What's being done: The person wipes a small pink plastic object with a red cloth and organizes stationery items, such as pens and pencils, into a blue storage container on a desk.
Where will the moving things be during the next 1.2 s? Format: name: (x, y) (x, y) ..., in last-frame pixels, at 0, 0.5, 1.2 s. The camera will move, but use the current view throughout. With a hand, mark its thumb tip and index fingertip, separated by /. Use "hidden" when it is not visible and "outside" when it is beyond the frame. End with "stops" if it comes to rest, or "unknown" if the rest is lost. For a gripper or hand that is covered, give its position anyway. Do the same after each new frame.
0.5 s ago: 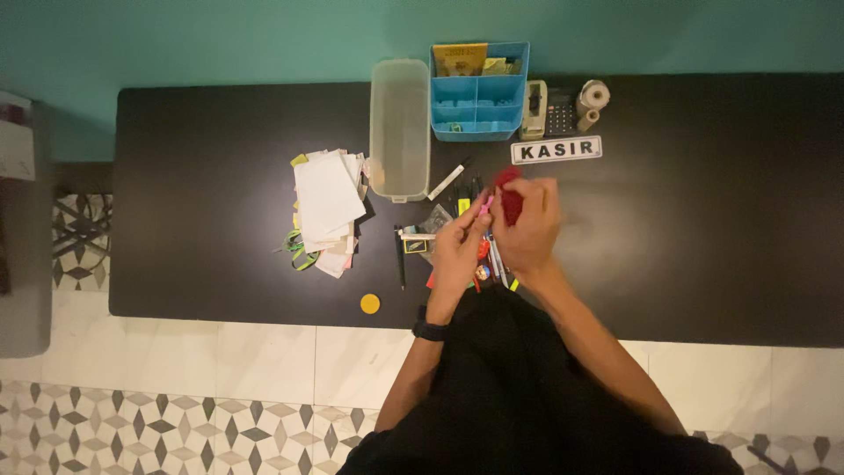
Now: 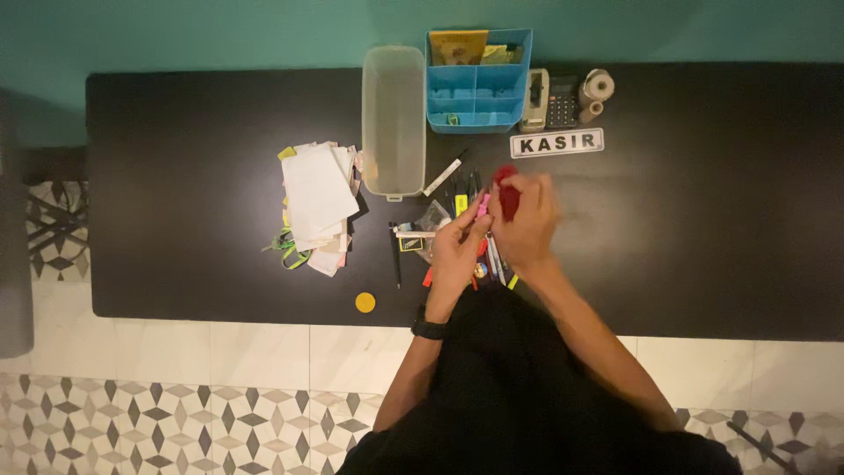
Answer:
small pink plastic object: (484, 206) (469, 178) (456, 142)
red cloth: (506, 193) (495, 182) (462, 156)
left hand: (488, 217)/(481, 190) (471, 186)/(469, 159) (457, 218)/(438, 197)
right hand: (494, 188)/(510, 182) (477, 167)/(477, 171) (447, 145)/(462, 140)

